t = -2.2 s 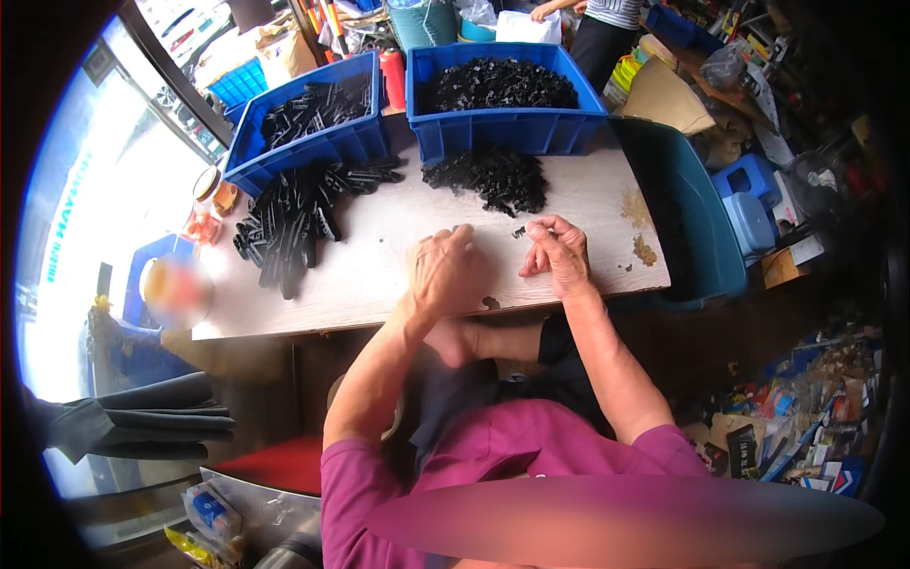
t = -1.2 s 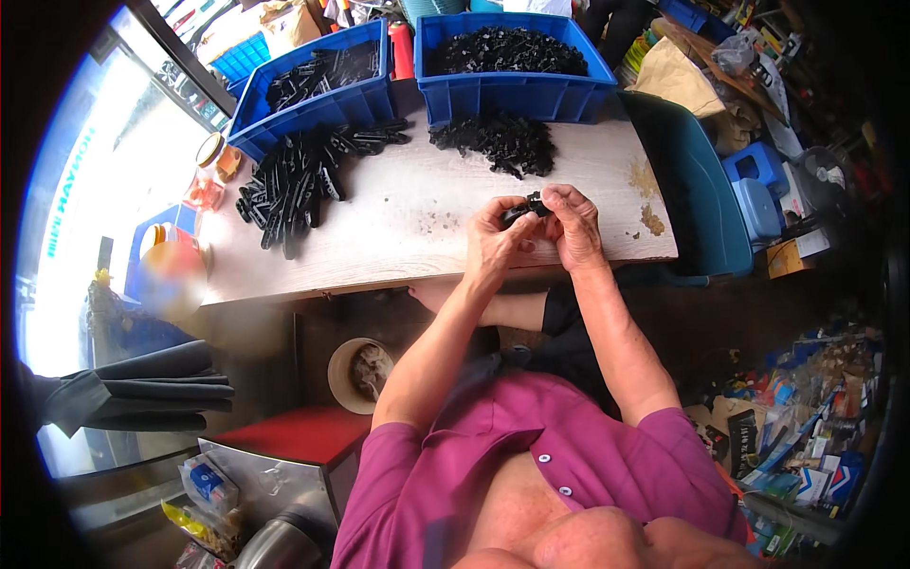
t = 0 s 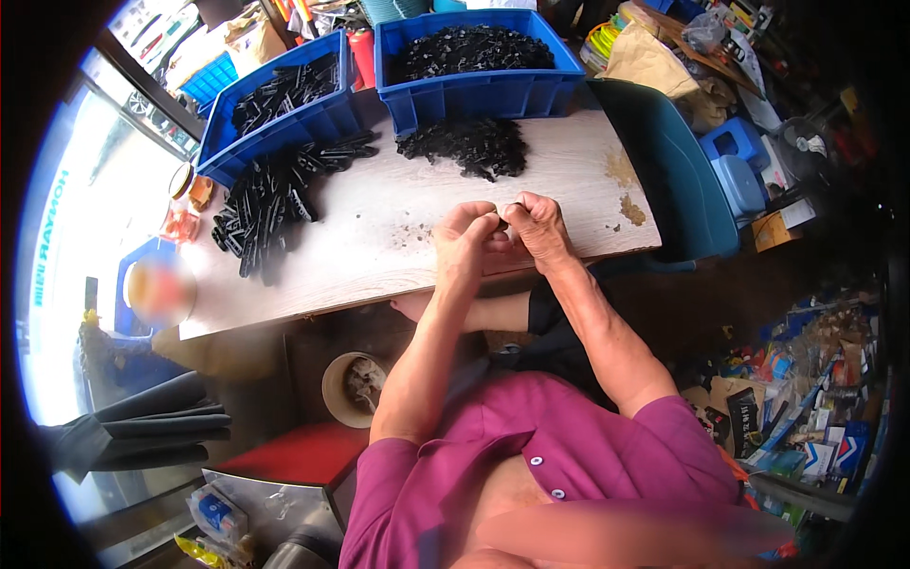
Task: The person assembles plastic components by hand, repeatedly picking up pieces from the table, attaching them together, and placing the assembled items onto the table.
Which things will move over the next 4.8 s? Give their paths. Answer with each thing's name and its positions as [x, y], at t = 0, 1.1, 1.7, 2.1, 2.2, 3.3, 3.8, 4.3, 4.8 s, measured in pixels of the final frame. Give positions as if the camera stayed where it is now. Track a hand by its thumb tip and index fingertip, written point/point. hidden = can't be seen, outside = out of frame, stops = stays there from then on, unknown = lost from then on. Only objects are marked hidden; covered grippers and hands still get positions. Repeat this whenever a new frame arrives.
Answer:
long black plastic housing: hidden hidden hidden hidden hidden [417, 181] [489, 209] stops
small black plastic clip: hidden [453, 178] [484, 210] [485, 203] [486, 202] [497, 195] [505, 200] [499, 206] [495, 213]
left hand: [492, 215]/[493, 210] [444, 179]/[443, 183] [474, 200]/[475, 201] [352, 166]/[348, 145] [366, 174]/[362, 155] [416, 192]/[408, 182] [499, 214]/[496, 203] [494, 202]/[495, 203] [483, 207]/[483, 205]
right hand: [501, 208]/[516, 222] [528, 181]/[528, 185] [491, 197]/[494, 200] [496, 194]/[498, 197] [499, 194]/[500, 198] [512, 189]/[509, 192] [515, 194]/[515, 194] [508, 200]/[507, 199] [501, 195]/[506, 218]

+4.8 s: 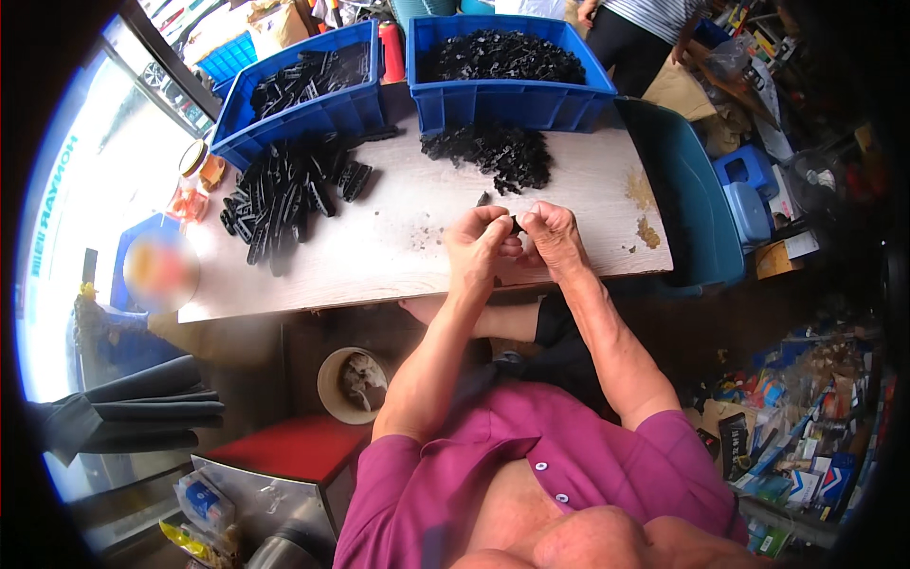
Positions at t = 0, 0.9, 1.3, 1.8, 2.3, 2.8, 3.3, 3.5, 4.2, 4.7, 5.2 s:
long black plastic housing: [512, 225] [642, 188] hidden hidden hidden hidden hidden hidden hidden hidden hidden
long black plastic housing: [357, 182] [357, 182] [357, 182] [357, 182] [357, 182] [357, 174] [380, 197] [404, 205] [439, 204] [457, 224] [501, 234]
small black plastic clip: [483, 199] [465, 182] [456, 174] [485, 197] [511, 220] [511, 217] [512, 213] [514, 213] [515, 211] [514, 209] [516, 220]
left hand: [505, 217]/[505, 215] [469, 202]/[462, 178] [456, 187]/[449, 174] [480, 203]/[481, 204] [502, 213]/[506, 219] [363, 190]/[359, 178] [384, 201]/[372, 196] [409, 213]/[399, 208] [454, 217]/[450, 210] [453, 234]/[447, 222] [515, 234]/[509, 223]
right hand: [524, 207]/[526, 230] [635, 187]/[624, 196] [560, 192]/[563, 203] [531, 199]/[531, 201] [516, 214]/[514, 214] [521, 208]/[522, 212] [524, 206]/[524, 210] [525, 205]/[525, 210] [527, 203]/[526, 206] [526, 205]/[523, 207] [527, 213]/[525, 212]

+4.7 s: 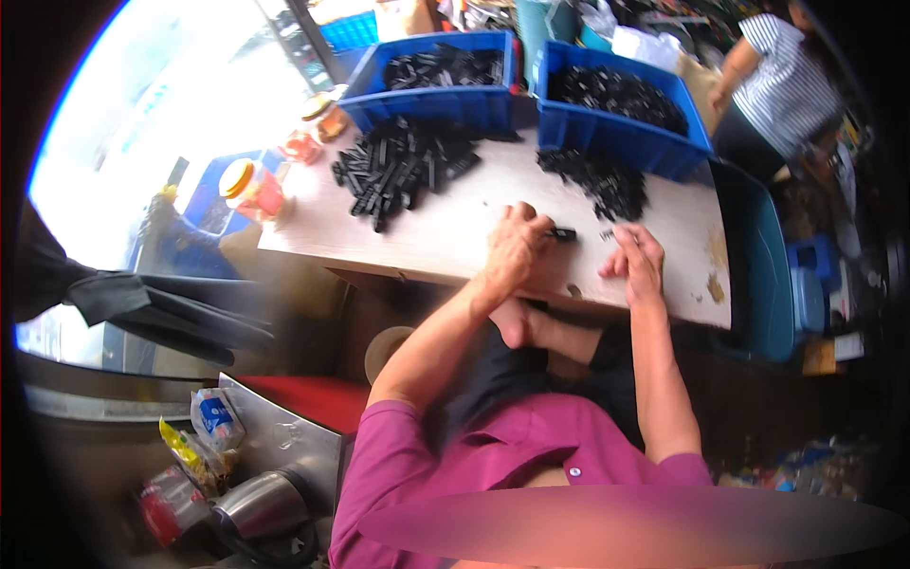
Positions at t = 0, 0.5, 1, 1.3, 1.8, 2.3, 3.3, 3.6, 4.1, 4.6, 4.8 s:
long black plastic housing: [556, 232] [595, 249] [601, 249] [592, 247] [627, 242] hidden hidden hidden hidden hidden hidden
small black plastic clip: [607, 233] [607, 243] [605, 246] [595, 246] [628, 237] hidden hidden hidden hidden hidden hidden
long black plastic housing: [462, 166] [462, 166] [462, 166] [462, 166] [462, 166] [462, 166] [462, 166] [471, 162] [508, 191] [540, 204] [535, 211]
small black plastic clip: hidden hidden hidden hidden hidden [590, 204] [608, 247] [611, 245] stops
left hand: [548, 241]/[545, 229] [605, 254]/[601, 243] [599, 243]/[598, 244] [586, 237]/[587, 241] [594, 223]/[594, 213] [585, 212]/[590, 207] [602, 246]/[600, 236] [467, 179]/[460, 165] [494, 203]/[502, 184] [540, 226]/[534, 214] [529, 218]/[525, 203]
right hand: [619, 232]/[615, 234] [619, 238]/[617, 237] [613, 241]/[612, 238] [604, 237]/[602, 250] [646, 237]/[639, 251] [689, 236]/[680, 242] [619, 246]/[618, 246] [622, 241]/[622, 244] stops

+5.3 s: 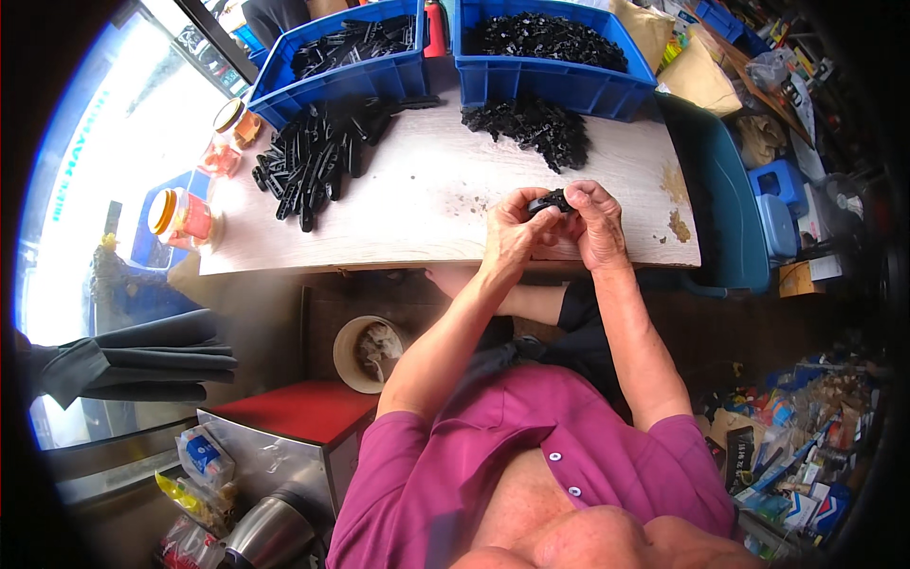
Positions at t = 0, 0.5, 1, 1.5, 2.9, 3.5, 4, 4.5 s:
long black plastic housing: [546, 203] [552, 204] [546, 205] [606, 183] hidden hidden hidden hidden
small black plastic clip: [559, 195] [558, 201] [550, 205] [607, 179] hidden hidden hidden hidden
long black plastic housing: hidden hidden hidden hidden hidden hidden [405, 162] [436, 175]
left hand: [555, 210]/[552, 197] [546, 197]/[548, 198] [538, 198]/[540, 200] [495, 141]/[486, 134] [528, 177]/[532, 182] [379, 155]/[364, 145] [402, 162]/[388, 143] [439, 186]/[430, 180]
right hand: [572, 191]/[571, 191] [565, 194]/[563, 193] [555, 192]/[562, 214] [624, 179]/[618, 194] [553, 175]/[549, 178] [552, 182]/[552, 184] stops

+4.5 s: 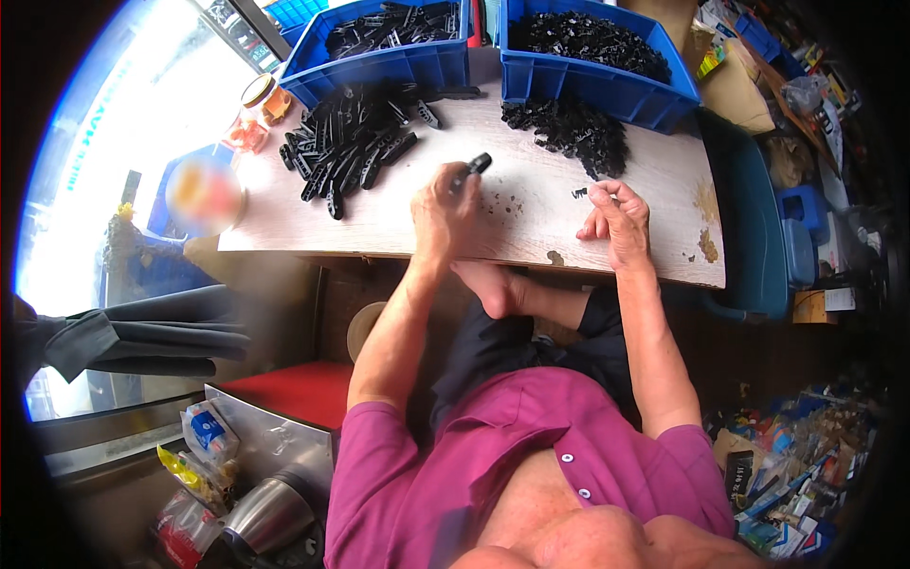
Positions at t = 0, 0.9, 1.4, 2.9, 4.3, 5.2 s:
long black plastic housing: [472, 169] [573, 205] [584, 207] hidden hidden hidden
long black plastic housing: [400, 148] [400, 148] [400, 148] [400, 148] [434, 154] [471, 176]
small black plastic clip: hidden hidden hidden [548, 149] [574, 196] [580, 191]
left hand: [475, 180]/[466, 173] [587, 213]/[583, 200] [582, 202]/[583, 200] [539, 162]/[541, 157] [437, 163]/[430, 157] [470, 185]/[461, 176]
right hand: [595, 189]/[593, 192] [601, 195]/[598, 195] [593, 197]/[590, 199] [644, 186]/[642, 188] [585, 189]/[587, 195] [593, 187]/[590, 191]

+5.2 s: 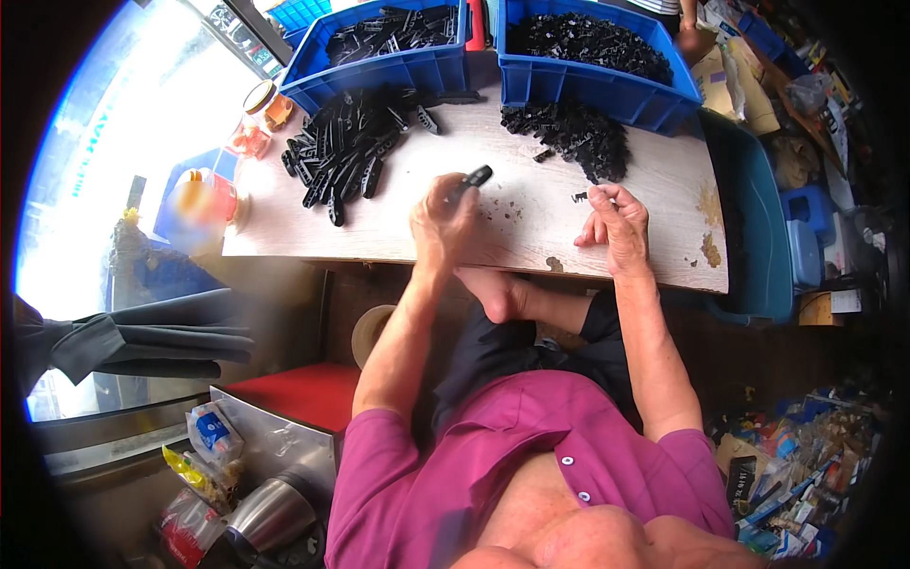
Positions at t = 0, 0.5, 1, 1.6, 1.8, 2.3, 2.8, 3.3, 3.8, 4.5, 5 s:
long black plastic housing: [471, 182] [577, 207] [578, 206] [583, 211] [592, 209] [743, 169] hidden hidden hidden hidden hidden
long black plastic housing: [371, 176] [371, 176] [371, 176] [371, 176] [371, 176] [371, 176] [371, 176] [400, 175] [432, 175] [531, 200] [555, 208]
small black plastic clip: [543, 155] [543, 155] [543, 155] [543, 155] [543, 155] [546, 152] [570, 184] [579, 197] [578, 199] [573, 192] [570, 201]
left hand: [470, 191]/[462, 182] [590, 214]/[587, 202] [582, 205]/[580, 202] [568, 205]/[573, 201] [564, 195]/[563, 188] [536, 164]/[532, 156] [557, 197]/[560, 189] [399, 166]/[379, 157] [429, 182]/[421, 175] [534, 208]/[525, 194] [566, 212]/[564, 205]
right hand: [593, 192]/[590, 196] [601, 197]/[599, 195] [594, 198]/[593, 198] [586, 200]/[579, 211] [603, 201]/[594, 206] [719, 179]/[706, 185] [587, 191]/[586, 188] [594, 194]/[594, 199] [593, 194]/[592, 199] [592, 194]/[586, 191] [583, 202]/[581, 201]

